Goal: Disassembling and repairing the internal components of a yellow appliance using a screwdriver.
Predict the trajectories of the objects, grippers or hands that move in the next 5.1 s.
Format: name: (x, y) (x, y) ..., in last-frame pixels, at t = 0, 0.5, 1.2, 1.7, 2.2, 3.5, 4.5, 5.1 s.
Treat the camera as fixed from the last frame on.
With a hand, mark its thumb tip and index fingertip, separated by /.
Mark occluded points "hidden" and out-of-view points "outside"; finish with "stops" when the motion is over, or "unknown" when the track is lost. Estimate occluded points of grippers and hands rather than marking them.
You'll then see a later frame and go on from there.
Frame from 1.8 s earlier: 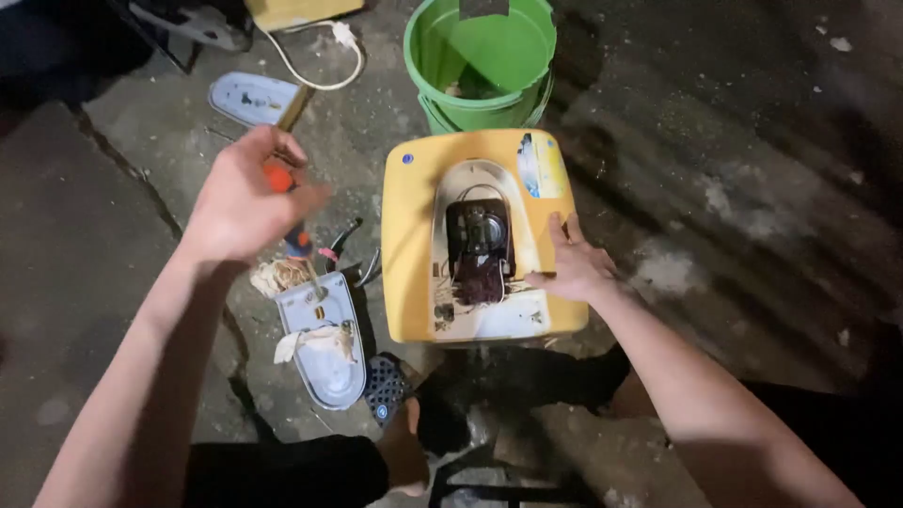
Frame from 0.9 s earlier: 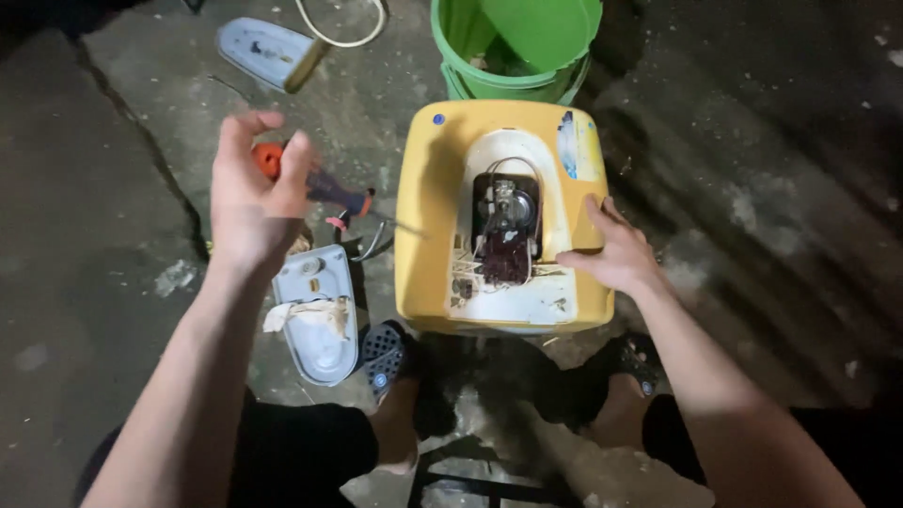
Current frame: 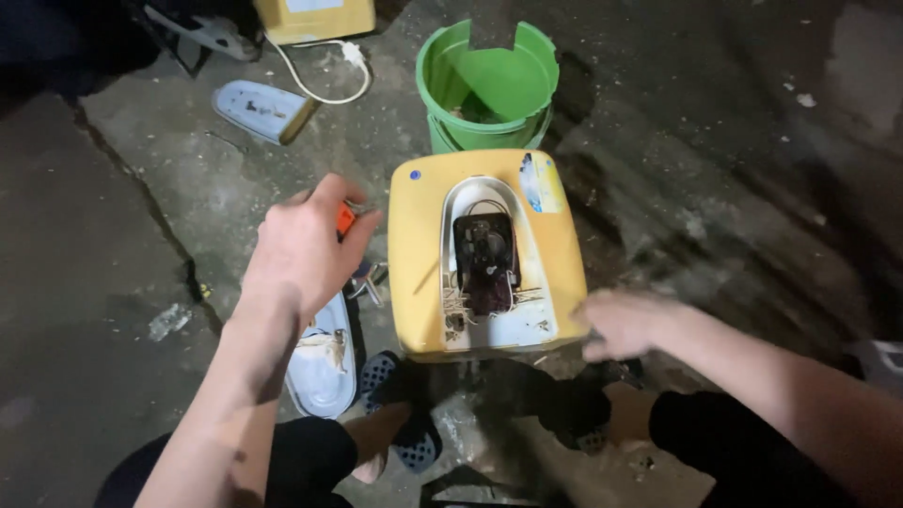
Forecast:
screwdriver with orange and dark blue handle: (347, 223) (371, 228) (366, 232) (460, 259) (475, 266) hidden hidden hidden
left hand: (367, 223)/(359, 204) (391, 230)/(380, 215) (390, 230)/(376, 221) (480, 258)/(471, 239) (492, 271)/(483, 254) (487, 277)/(486, 251) (492, 277)/(479, 243) (485, 289)/(494, 262)
right hand: (579, 356)/(578, 324) (506, 340)/(489, 297) (470, 354)/(477, 304) (488, 293)/(488, 282) (486, 296)/(496, 297) (487, 288)/(494, 291) (488, 286)/(493, 287) (488, 284)/(499, 276)

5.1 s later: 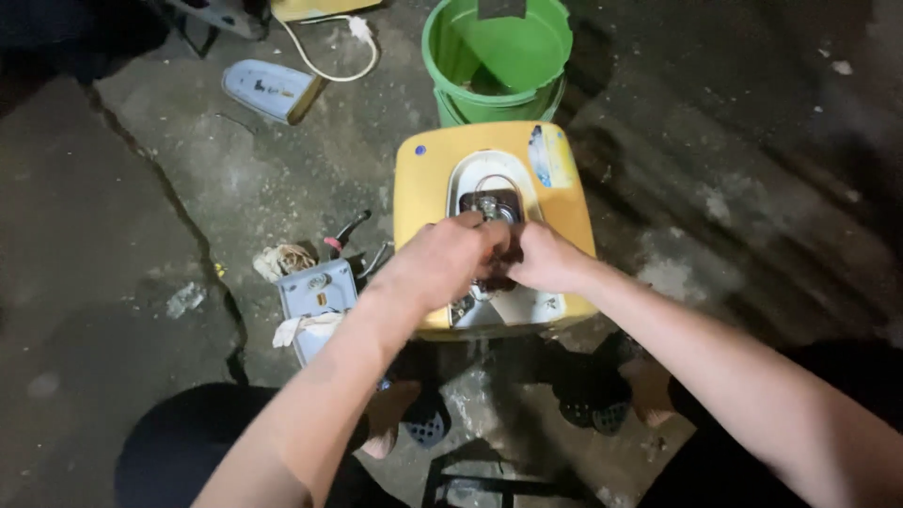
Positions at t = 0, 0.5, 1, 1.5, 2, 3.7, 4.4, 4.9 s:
screwdriver with orange and dark blue handle: hidden hidden (480, 252) (492, 258) (479, 263) (550, 421) outside (549, 434)
left hand: (483, 276)/(492, 248) (501, 264)/(504, 244) (475, 268)/(495, 250) (490, 273)/(499, 247) (470, 271)/(503, 261) (402, 388)/(387, 414) (407, 396)/(411, 413) (404, 400)/(409, 428)
right hand: (489, 272)/(501, 263) (500, 272)/(497, 255) (475, 270)/(491, 237) (478, 274)/(498, 247) (488, 273)/(496, 264) (577, 411)/(600, 414) (640, 487)/(634, 475) (583, 411)/(559, 404)

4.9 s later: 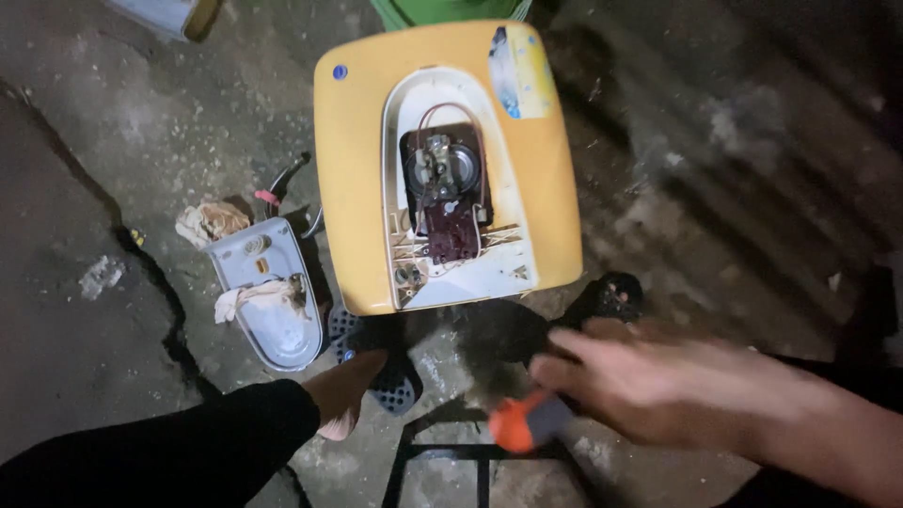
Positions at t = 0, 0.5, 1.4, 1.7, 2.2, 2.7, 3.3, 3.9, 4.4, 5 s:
screwdriver with orange and dark blue handle: (543, 418) (457, 251) hidden hidden hidden hidden hidden hidden hidden hidden
left hand: (380, 356)/(388, 384) (462, 463)/(486, 305) (409, 263)/(401, 236) (421, 259)/(404, 236) (442, 278)/(424, 241) (436, 216)/(443, 198) (408, 261)/(443, 248) (402, 272)/(442, 266) (404, 282)/(434, 277) (411, 282)/(443, 281)
right hand: (587, 390)/(556, 378) (452, 295)/(438, 247) (540, 499)/(536, 478) (620, 348)/(627, 356) (478, 377)/(492, 376) (446, 266)/(476, 247) (481, 233)/(503, 216) (473, 257)/(492, 240) (472, 279)/(491, 262) (471, 285)/(490, 269)

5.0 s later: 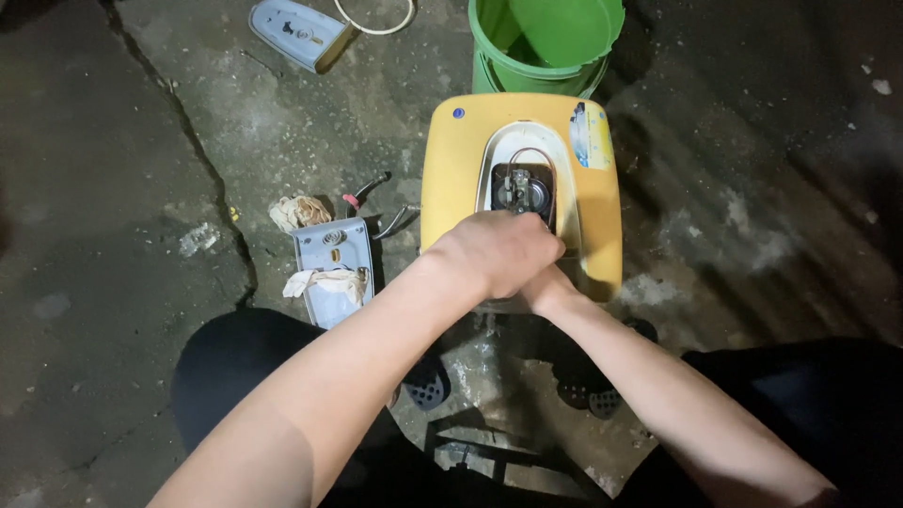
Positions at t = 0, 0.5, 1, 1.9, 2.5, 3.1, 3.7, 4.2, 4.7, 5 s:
left hand: (507, 260)/(525, 265) (511, 264)/(528, 269) (507, 255)/(523, 257) (500, 245)/(520, 246) (502, 250)/(521, 247) (501, 246)/(513, 248) (504, 228)/(508, 232) (507, 236)/(503, 233) (503, 202)/(502, 213) (506, 220)/(507, 227)

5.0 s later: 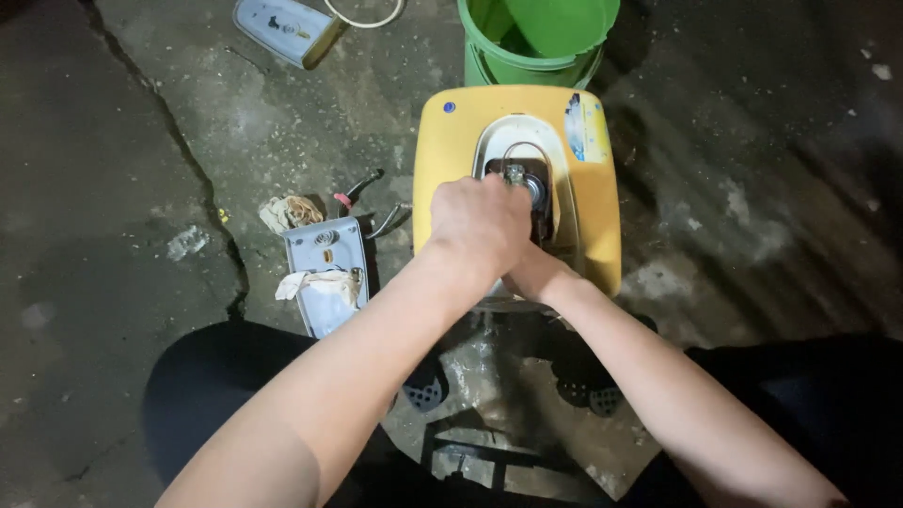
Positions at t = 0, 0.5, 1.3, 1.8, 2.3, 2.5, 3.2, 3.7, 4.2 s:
left hand: (501, 211)/(501, 219) (504, 210)/(503, 213) (499, 207)/(494, 217) (498, 208)/(489, 217) (514, 228)/(479, 220) (524, 235)/(489, 206) (512, 249)/(493, 215) (543, 280)/(536, 236) (538, 260)/(530, 244)
right hand: (512, 280)/(530, 272) (493, 266)/(516, 256) (555, 288)/(571, 262) (557, 265)/(555, 245) (512, 245)/(512, 241) (516, 245)/(516, 234) (522, 259)/(528, 254) (514, 276)/(518, 267) (527, 289)/(531, 276)

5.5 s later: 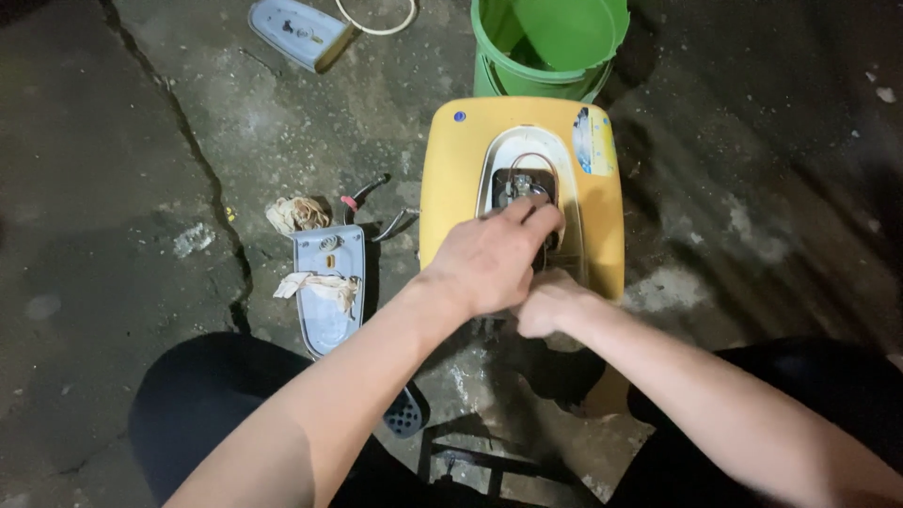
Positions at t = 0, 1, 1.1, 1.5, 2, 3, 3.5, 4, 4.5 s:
left hand: (523, 262)/(552, 225) (515, 246)/(505, 212) (525, 248)/(499, 217) (518, 245)/(532, 201) (519, 267)/(529, 238) (535, 285)/(555, 246) (540, 259)/(527, 238) (523, 239)/(494, 216) (508, 228)/(472, 218)
right hand: (519, 329)/(528, 321) (492, 277)/(508, 275) (492, 284)/(510, 277) (493, 291)/(507, 283) (516, 269)/(523, 261) (516, 271)/(519, 266) (515, 292)/(516, 292) (493, 257)/(493, 263) (491, 263)/(493, 274)

